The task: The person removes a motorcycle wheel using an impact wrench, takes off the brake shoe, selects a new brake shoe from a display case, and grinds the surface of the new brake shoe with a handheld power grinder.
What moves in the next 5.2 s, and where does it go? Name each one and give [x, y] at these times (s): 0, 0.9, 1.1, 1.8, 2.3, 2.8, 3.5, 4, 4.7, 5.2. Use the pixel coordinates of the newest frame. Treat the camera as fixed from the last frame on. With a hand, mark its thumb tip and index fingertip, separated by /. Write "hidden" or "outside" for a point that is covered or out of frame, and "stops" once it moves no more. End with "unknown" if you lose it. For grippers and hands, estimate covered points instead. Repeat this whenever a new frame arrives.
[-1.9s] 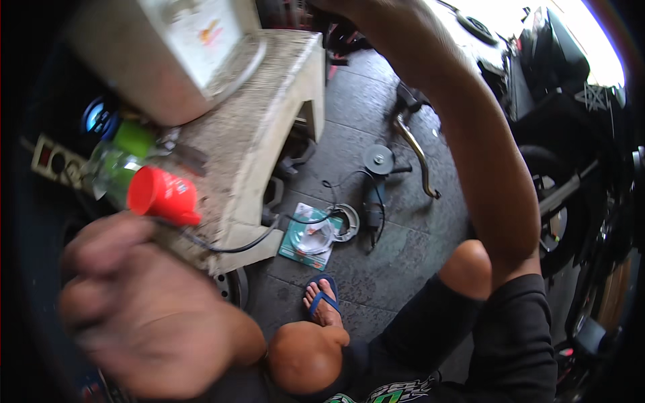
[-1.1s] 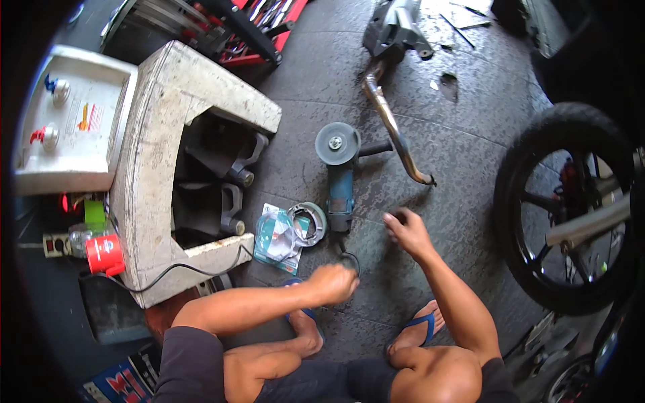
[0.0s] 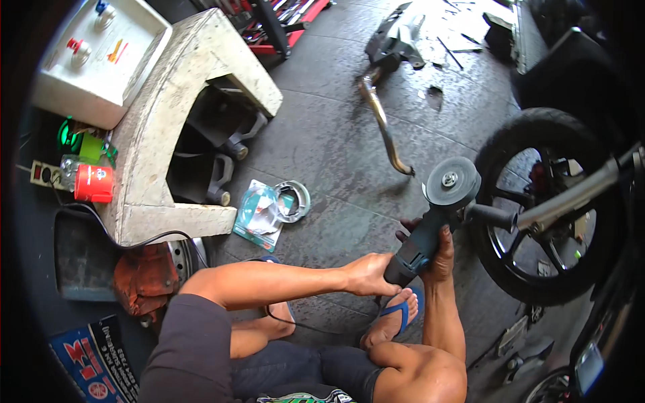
teal angle grinder: [431, 228] [429, 265] [427, 268] [427, 297] [414, 303] [412, 308] [417, 312] stops
ring-shaped brake shoe set with pale green lining: [289, 200] [294, 202] [293, 201] [369, 223] [402, 231] [444, 228] [454, 239] stops
left hand: [399, 287]/[398, 263] [292, 190]/[303, 175] [292, 184]/[300, 171] [370, 236]/[369, 225] [400, 233]/[403, 230] [443, 227]/[447, 224] [457, 237]/[460, 236] [456, 237]/[458, 235] [457, 241]/[459, 240] [457, 249]/[458, 243]
right hand: [446, 224]/[425, 211] [428, 267]/[432, 254] [428, 270]/[431, 257] [425, 298]/[429, 287] [407, 308]/[411, 293] [399, 317]/[405, 303] [405, 318]/[414, 306] stops

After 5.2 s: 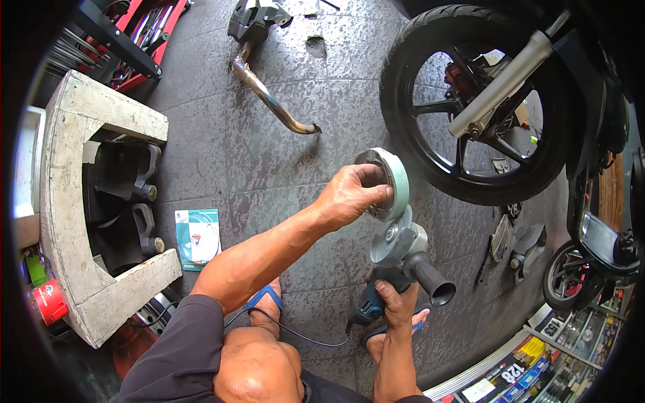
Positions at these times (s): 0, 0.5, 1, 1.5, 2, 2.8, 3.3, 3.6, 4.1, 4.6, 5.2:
ring-shaped brake shoe set with pale green lining: [382, 185] [380, 186] [378, 189] [373, 192] [367, 192] [363, 194] [362, 196] [361, 193] [357, 194] [355, 194] [322, 198]
left hand: [392, 188]/[392, 181] [389, 194]/[387, 187] [388, 199]/[388, 194] [380, 205]/[377, 200] [374, 208]/[368, 203] [368, 215]/[361, 204] [366, 215]/[361, 207] [364, 213]/[360, 205] [359, 215]/[356, 206] [355, 216]/[353, 206] [324, 207]/[319, 208]
right hand: [378, 281]/[385, 264] [380, 279]/[386, 263] [379, 280]/[389, 260] [380, 280]/[391, 259] [377, 279]/[389, 258] [379, 276]/[390, 256] [382, 275]/[392, 254] [380, 277]/[390, 255] [380, 276]/[391, 258] [379, 276]/[389, 258] [392, 268]/[402, 256]

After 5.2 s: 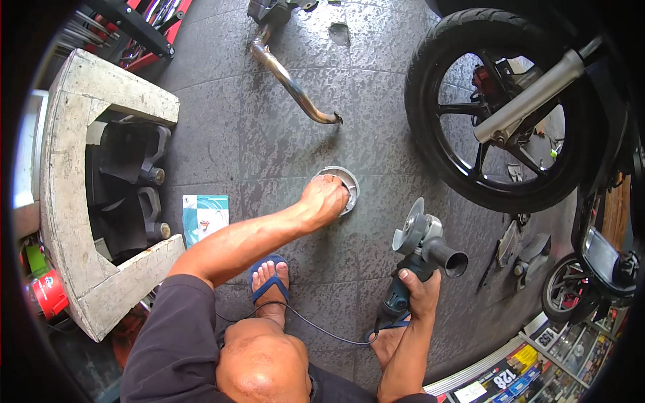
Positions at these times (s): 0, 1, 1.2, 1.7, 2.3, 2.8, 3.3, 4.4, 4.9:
ring-shaped brake shoe set with pale green lining: [337, 190] [365, 178] [376, 174] [386, 178] [392, 179] [393, 179] [396, 178] [395, 184] [394, 184]
left hand: [338, 200]/[332, 200] [370, 172]/[373, 173] [380, 170]/[386, 166] [399, 180]/[402, 178] [404, 180]/[407, 175] [405, 177]/[409, 176] [408, 177]/[413, 175] [409, 196]/[413, 190] [405, 202]/[409, 195]
right hand: [405, 268]/[414, 255] [390, 272]/[403, 251] [390, 275]/[404, 254] [393, 279]/[407, 255] [393, 279]/[402, 259] [393, 277]/[403, 257] [397, 278]/[406, 256] stops

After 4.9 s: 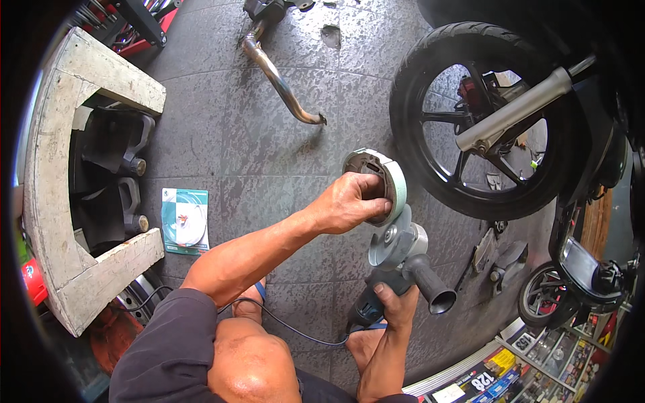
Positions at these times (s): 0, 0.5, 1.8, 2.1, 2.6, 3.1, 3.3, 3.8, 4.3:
ring-shaped brake shoe set with pale green lining: [376, 186] [376, 187] [375, 195] [372, 198] [369, 199] [366, 201] [366, 199] [363, 200] [361, 202]
left hand: [387, 204]/[391, 197] [387, 206]/[391, 202] [381, 219]/[372, 211] [378, 222]/[370, 215] [374, 224]/[363, 215] [370, 226]/[360, 217] [369, 224]/[360, 216] [363, 225]/[357, 218] [360, 226]/[355, 219]

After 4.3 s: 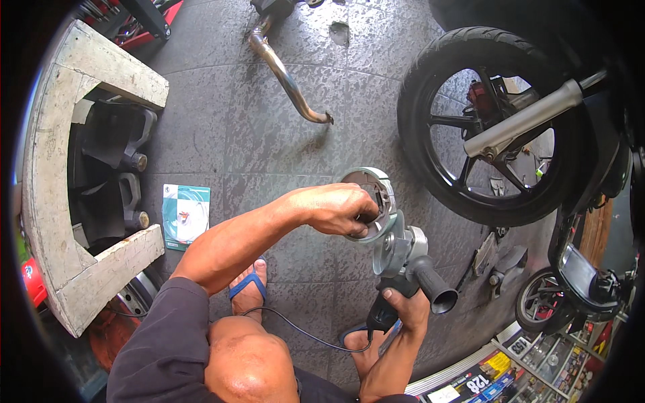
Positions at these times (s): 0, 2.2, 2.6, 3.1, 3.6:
ring-shaped brake shoe set with pale green lining: [366, 205] [365, 176] [380, 181] [390, 186] [389, 187]
left hand: [365, 230]/[360, 222] [374, 171]/[379, 166] [391, 172]/[394, 172] [403, 176]/[403, 176] [402, 178]/[404, 179]
right hand: [386, 288]/[396, 267] [375, 281]/[392, 258] [378, 284]/[393, 259] [385, 284]/[398, 262] [385, 285]/[397, 264]

